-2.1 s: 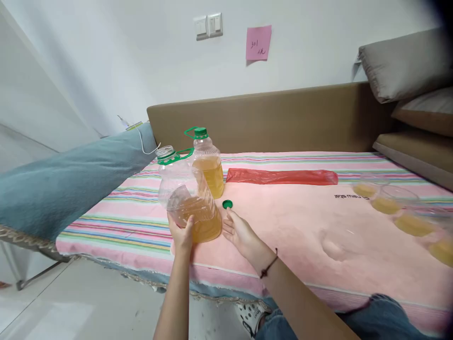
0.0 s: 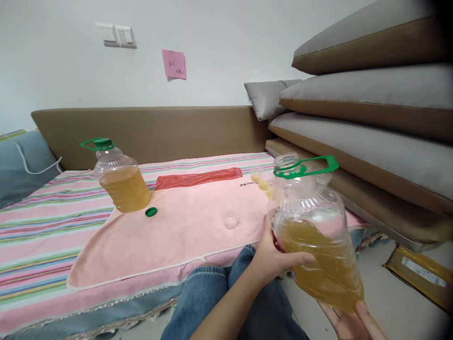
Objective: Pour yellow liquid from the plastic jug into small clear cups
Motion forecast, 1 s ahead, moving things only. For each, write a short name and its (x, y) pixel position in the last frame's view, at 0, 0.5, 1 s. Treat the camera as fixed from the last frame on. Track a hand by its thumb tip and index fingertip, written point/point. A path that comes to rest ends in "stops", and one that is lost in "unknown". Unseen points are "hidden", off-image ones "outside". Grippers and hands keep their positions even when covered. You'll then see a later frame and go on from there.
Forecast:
uncapped plastic jug of yellow liquid: (314, 236) (324, 247) (329, 251)
left hand: (319, 266)/(285, 212) (303, 249)/(284, 201) (293, 251)/(278, 210)

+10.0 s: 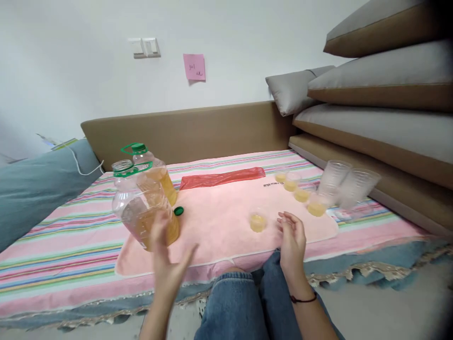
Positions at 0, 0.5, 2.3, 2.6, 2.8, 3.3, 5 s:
small clear plastic cup: (258, 221) (258, 219) (269, 174) stops
small clear plastic cup: hidden hidden (328, 187) (328, 187) (330, 188) (336, 192) (258, 225)
left hand: (196, 241)/(167, 218) (264, 226)/(246, 208) (277, 174)/(260, 163) (314, 174)/(312, 167) (354, 203)/(352, 199) (364, 206)/(356, 205) (158, 227)/(130, 213)
right hand: (284, 218)/(284, 214) (275, 233)/(273, 223) unknown

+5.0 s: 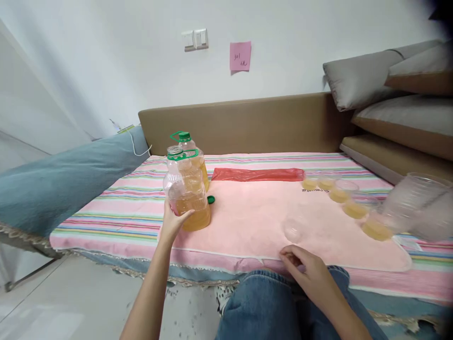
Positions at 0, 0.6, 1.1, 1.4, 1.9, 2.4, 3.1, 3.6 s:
uncapped plastic jug of yellow liquid: (187, 193) (179, 195) (179, 196) (190, 194) (275, 213) (449, 292) outside outside
left hand: (192, 207)/(171, 190) (182, 207)/(172, 203) (178, 210)/(174, 209) (180, 212)/(184, 205) (262, 245)/(265, 219) outside/(361, 234) outside/(404, 233) (431, 311)/(409, 255)
right hand: (286, 255)/(285, 260) (205, 210)/(206, 212) (202, 207)/(199, 215) (233, 227)/(230, 219) outside/(340, 250) unknown

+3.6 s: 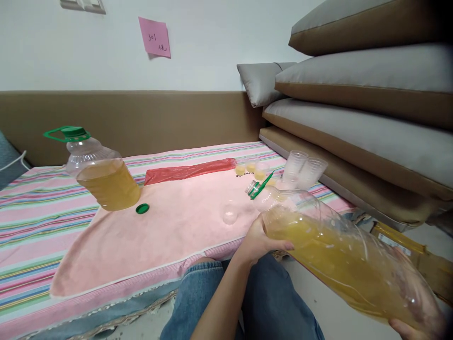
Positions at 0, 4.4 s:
uncapped plastic jug of yellow liquid: (340, 255) (301, 246)
left hand: (299, 251)/(291, 214) (275, 238)/(266, 214)

